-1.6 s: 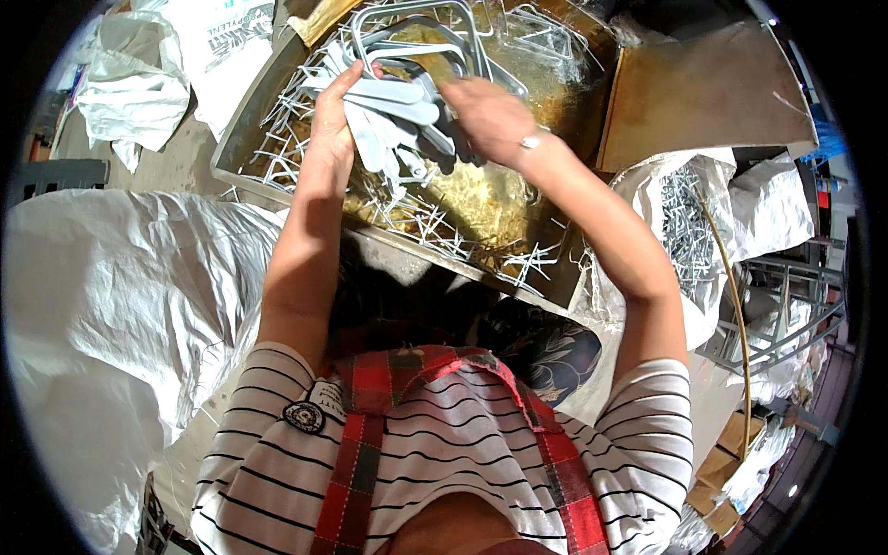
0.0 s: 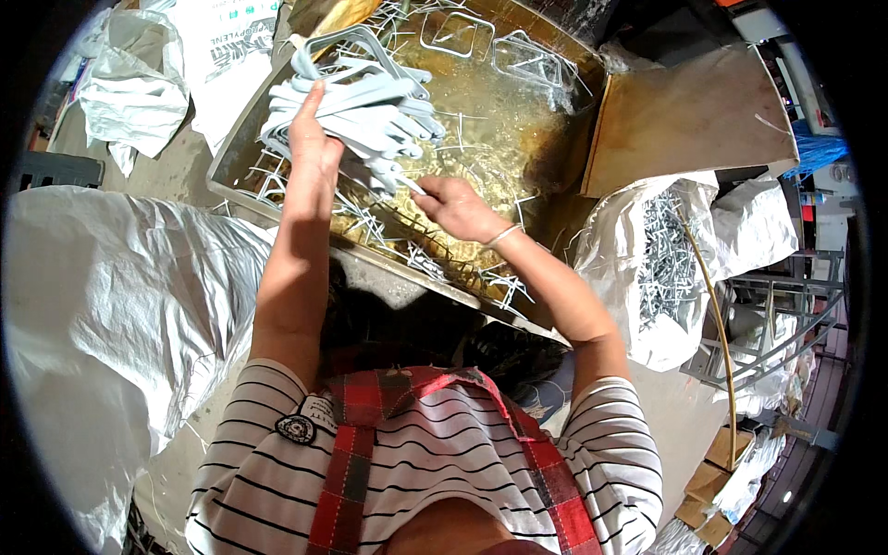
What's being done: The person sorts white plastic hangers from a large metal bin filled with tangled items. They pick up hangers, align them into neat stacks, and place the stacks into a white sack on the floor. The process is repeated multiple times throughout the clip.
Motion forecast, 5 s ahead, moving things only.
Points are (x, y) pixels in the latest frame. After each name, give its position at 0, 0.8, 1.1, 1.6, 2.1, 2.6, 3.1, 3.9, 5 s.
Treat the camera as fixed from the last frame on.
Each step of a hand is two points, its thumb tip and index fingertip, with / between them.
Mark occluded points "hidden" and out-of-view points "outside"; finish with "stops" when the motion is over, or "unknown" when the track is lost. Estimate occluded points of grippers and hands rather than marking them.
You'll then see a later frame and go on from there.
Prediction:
bunch of white plastic hangers: (358, 108) (428, 147) (402, 145) (432, 198) (468, 224) (424, 191) (380, 201) (441, 154) (555, 78)
left hand: (326, 85)/(333, 82) (447, 152)/(453, 132) (409, 118)/(413, 107) (435, 168)/(462, 159) (472, 234)/(514, 212) (430, 156)/(470, 146) (301, 171)/(405, 124) (358, 118)/(370, 117) (386, 204)/(355, 162)
right hand: (415, 197)/(422, 196) (475, 125)/(468, 113) (522, 113)/(523, 109) (474, 251)/(474, 247) (510, 236)/(501, 226) (503, 212)/(509, 172) (426, 199)/(384, 194) (474, 179)/(472, 181) (586, 95)/(578, 101)

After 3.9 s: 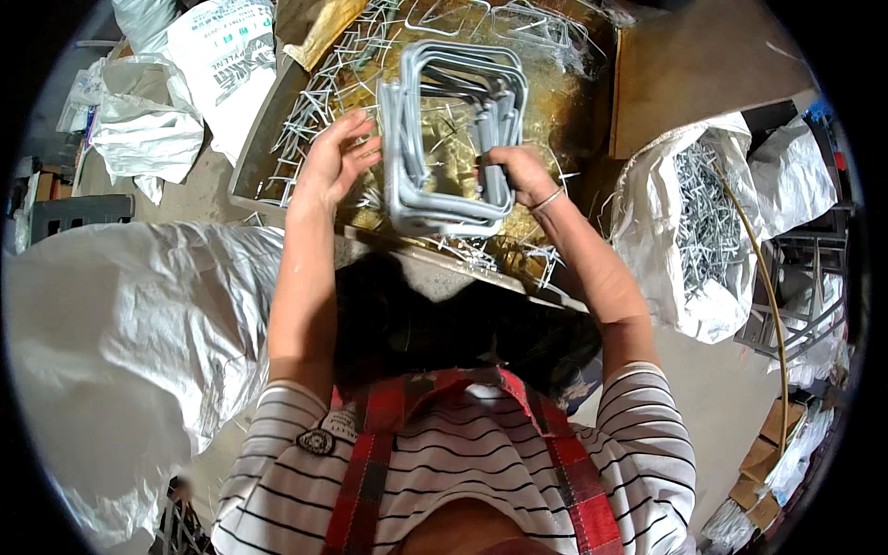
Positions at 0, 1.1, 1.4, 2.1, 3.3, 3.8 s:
bunch of white plastic hangers: (450, 136) (553, 37) hidden (66, 443) (107, 420) (151, 380)
large white woven sack: (132, 347) (132, 347) (120, 383) (221, 313) (207, 348) (200, 341)
left hand: (350, 115)/(366, 112) (358, 198)/(328, 161) unknown
right hand: (488, 157)/(487, 159) (589, 51)/(582, 58) unknown

